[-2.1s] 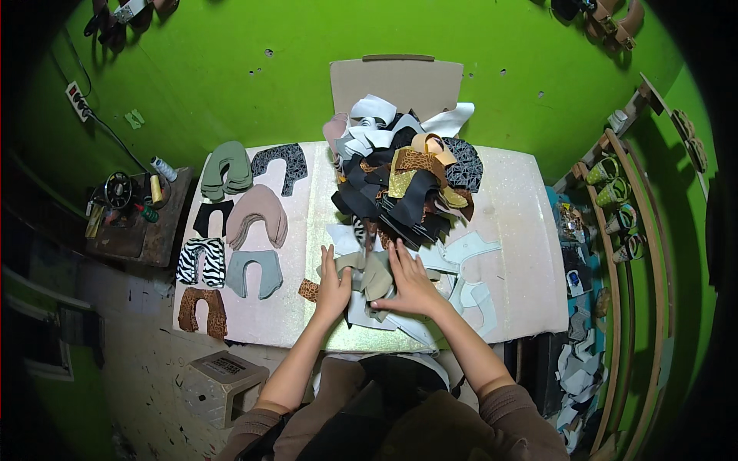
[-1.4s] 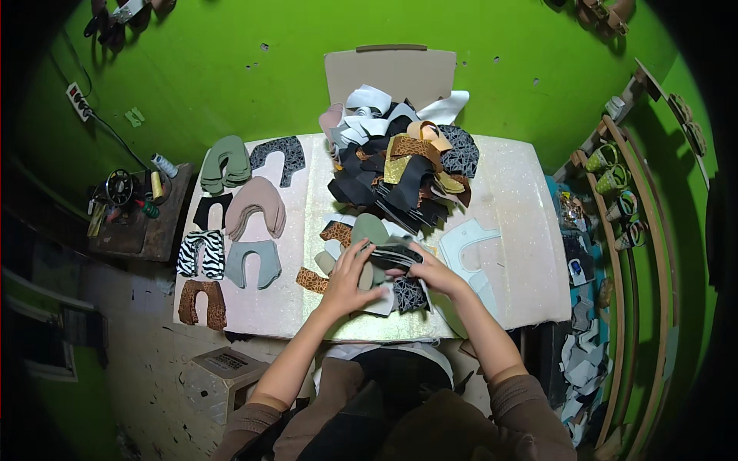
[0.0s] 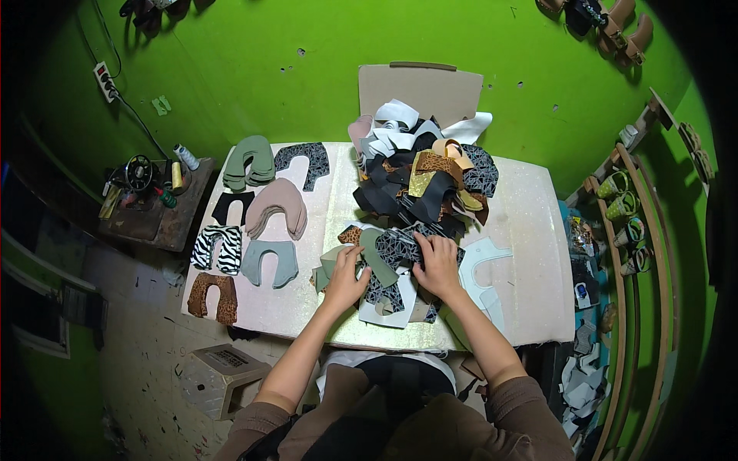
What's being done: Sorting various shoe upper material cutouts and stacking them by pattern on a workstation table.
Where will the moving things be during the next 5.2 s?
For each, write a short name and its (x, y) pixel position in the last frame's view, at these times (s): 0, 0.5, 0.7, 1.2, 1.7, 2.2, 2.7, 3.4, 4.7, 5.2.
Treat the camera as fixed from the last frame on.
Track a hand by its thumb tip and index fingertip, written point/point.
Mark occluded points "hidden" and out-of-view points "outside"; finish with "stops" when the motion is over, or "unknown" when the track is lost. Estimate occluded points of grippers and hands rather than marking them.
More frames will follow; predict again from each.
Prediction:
black web-patterned cutout: (398, 247) (394, 237) (396, 223) (374, 228) (349, 254) (329, 248) (311, 212) (307, 148) stops
left hand: (369, 270)/(361, 247) (395, 267)/(363, 222) (383, 244)/(365, 214) (368, 238)/(367, 221) (342, 236)/(360, 242) (331, 265)/(338, 262) (291, 234)/(299, 228) (286, 164)/(284, 159) (309, 174)/(298, 153) (307, 174)/(300, 159)
right hand: (421, 262)/(420, 232) (419, 254)/(414, 232) (427, 238)/(419, 218) (405, 228)/(400, 197) (375, 249)/(366, 216) (352, 263)/(350, 235) (339, 219)/(342, 214) (336, 160)/(344, 153) (326, 166)/(330, 153) (316, 171)/(323, 158)

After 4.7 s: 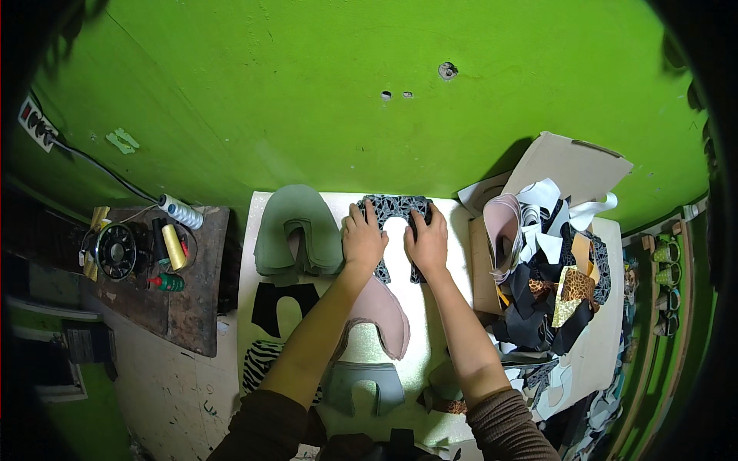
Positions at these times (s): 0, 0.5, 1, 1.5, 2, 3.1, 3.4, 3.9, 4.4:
black web-patterned cutout: (533, 369) (533, 369) (533, 369) (533, 369) (533, 369) (511, 360) (465, 398) (455, 389) (404, 376)
black web-patterned cutout: hidden hidden hidden hidden hidden (546, 388) (530, 375) (577, 401) (532, 420)
left hand: (381, 235)/(362, 203) (377, 235)/(365, 210) (367, 251)/(367, 234) (357, 283)/(358, 266) (435, 356)/(441, 338) (480, 396)/(463, 380) (443, 400)/(434, 385) (440, 406)/(429, 389) (388, 379)/(392, 351)
right hand: (410, 229)/(415, 209) (394, 235)/(400, 212) (388, 264)/(372, 246) (386, 273)/(372, 258) (441, 359)/(438, 349) (548, 362)/(556, 349) (528, 360)/(530, 348) (582, 367)/(585, 366) (553, 380)/(548, 369)

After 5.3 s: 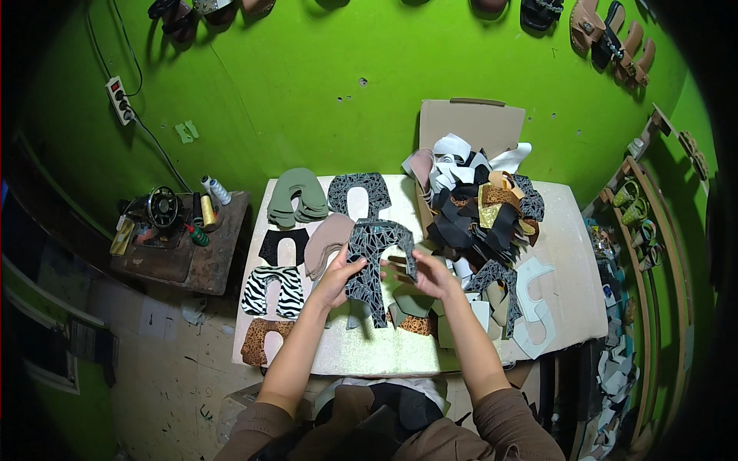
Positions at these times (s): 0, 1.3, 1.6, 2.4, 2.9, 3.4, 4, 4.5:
black web-patterned cutout: (374, 239) (359, 177) stops
black web-patterned cutout: (383, 233) (359, 176) stops
left hand: (365, 259)/(366, 240) (335, 198)/(328, 192) (337, 203)/(330, 192) (347, 201)/(342, 187) (363, 247)/(364, 235) (390, 281)/(387, 277) (467, 288)/(465, 272) (480, 296)/(473, 286)
right hand: (414, 250)/(403, 248) (386, 198)/(386, 189) (386, 204)/(385, 196) (364, 206)/(369, 189) (371, 241)/(368, 226) (397, 281)/(402, 283) (495, 290)/(493, 280) (496, 291)/(505, 263)

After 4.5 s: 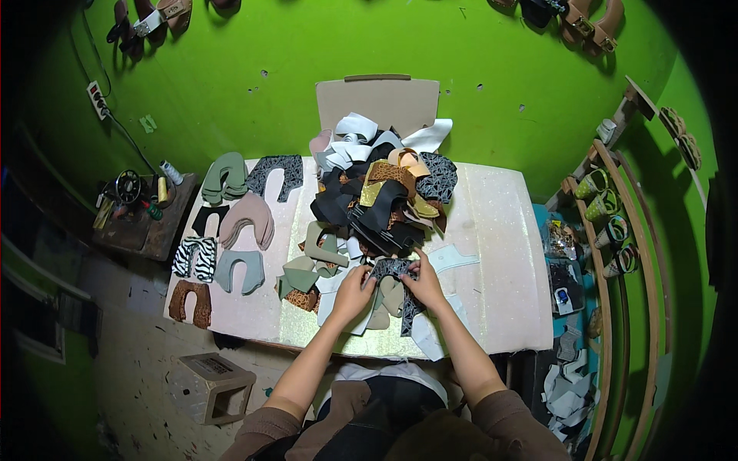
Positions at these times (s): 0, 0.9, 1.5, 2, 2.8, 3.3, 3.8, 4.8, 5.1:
black web-patterned cutout: (394, 269) (324, 260) (274, 201) (274, 161) stops
left hand: (373, 280)/(368, 269) (295, 278)/(292, 272) (255, 232)/(252, 219) (252, 187)/(252, 179) (260, 175)/(261, 166) (275, 183)/(276, 170) (252, 212)/(250, 199) (256, 228)/(251, 213) (273, 256)/(275, 239)
right hand: (402, 278)/(418, 250) (358, 288)/(355, 280) (306, 233)/(299, 217) (299, 194)/(297, 178) (308, 194)/(313, 184) (290, 184)/(292, 172) (271, 209)/(278, 202) (265, 234)/(269, 217) (282, 250)/(278, 234)

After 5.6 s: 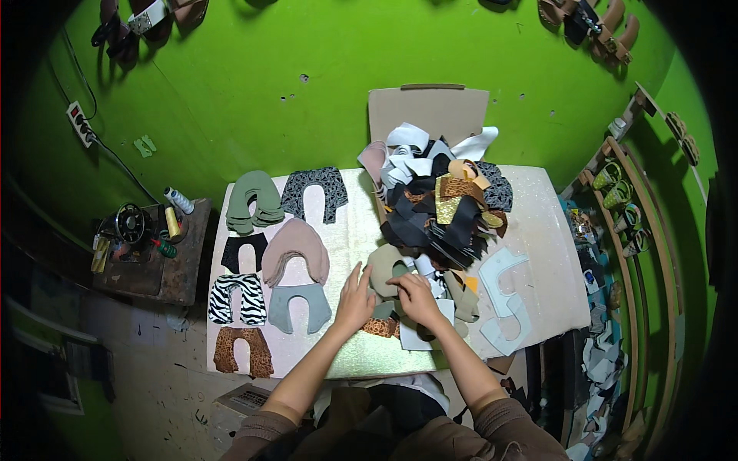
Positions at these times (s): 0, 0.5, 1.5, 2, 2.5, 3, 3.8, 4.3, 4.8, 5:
olive green cutout: (384, 265) (419, 291) (399, 297) (394, 298) (413, 291) (392, 283) (338, 259) (331, 274) (344, 286) (353, 283)
olive green cutout: (462, 297) (459, 293) (454, 285) (460, 281) (473, 279) (431, 309) (386, 273) (363, 317) (377, 300) (361, 288)
left hand: (373, 297)/(371, 267) (408, 298)/(406, 288) (389, 313)/(391, 303) (391, 309)/(391, 300) (411, 297)/(408, 283) (413, 284)/(403, 277) (334, 262)/(342, 264) (312, 264)/(338, 265) (335, 296)/(351, 288) (342, 289)/(354, 294)
right hand: (402, 287)/(394, 280) (439, 299)/(435, 285) (455, 301)/(464, 285) (480, 278)/(477, 267) (481, 272)/(472, 255) (436, 306)/(441, 277) (404, 283)/(401, 261) (349, 289)/(363, 290) (365, 278)/(374, 289) (372, 288)/(374, 278)

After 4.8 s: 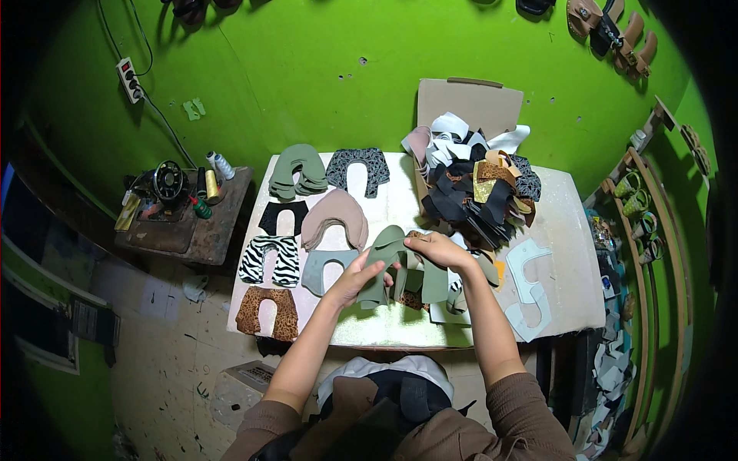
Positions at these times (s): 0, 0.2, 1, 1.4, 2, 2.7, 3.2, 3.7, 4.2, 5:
olive green cutout: (385, 247) (394, 246) (343, 222) (301, 182) (297, 161) (295, 154) (303, 158) stops
olive green cutout: (415, 263) (401, 251) (345, 223) (303, 183) (297, 161) (295, 154) (303, 158) stops
olive green cutout: hidden hidden hidden hidden hidden (414, 280) (414, 280) (434, 278) (480, 250) (470, 263)
left hand: (377, 254)/(390, 251) (383, 250)/(392, 258) (323, 245)/(331, 238) (283, 202)/(290, 196) (283, 177)/(278, 167) (295, 188)/(295, 176) (369, 272)/(374, 259) (424, 281)/(425, 273) (458, 279)/(452, 277) (460, 262)/(454, 252)
right hand: (405, 242)/(411, 256) (410, 255)/(411, 248) (375, 233)/(368, 235) (327, 188)/(328, 190) (321, 174)/(324, 175) (303, 187)/(308, 166) (373, 262)/(370, 243) (433, 287)/(432, 277) (484, 236)/(480, 234) (475, 249)/(470, 246)

